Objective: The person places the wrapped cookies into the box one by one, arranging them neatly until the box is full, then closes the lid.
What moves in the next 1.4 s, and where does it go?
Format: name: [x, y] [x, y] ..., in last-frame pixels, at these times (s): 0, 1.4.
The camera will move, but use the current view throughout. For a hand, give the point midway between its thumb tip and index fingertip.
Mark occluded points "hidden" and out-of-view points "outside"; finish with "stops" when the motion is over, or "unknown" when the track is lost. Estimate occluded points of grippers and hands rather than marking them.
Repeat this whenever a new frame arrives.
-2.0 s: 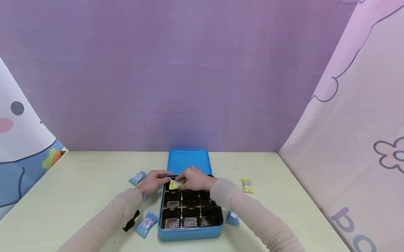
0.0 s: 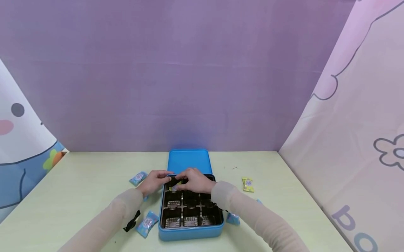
right hand: [173, 184] [190, 178]

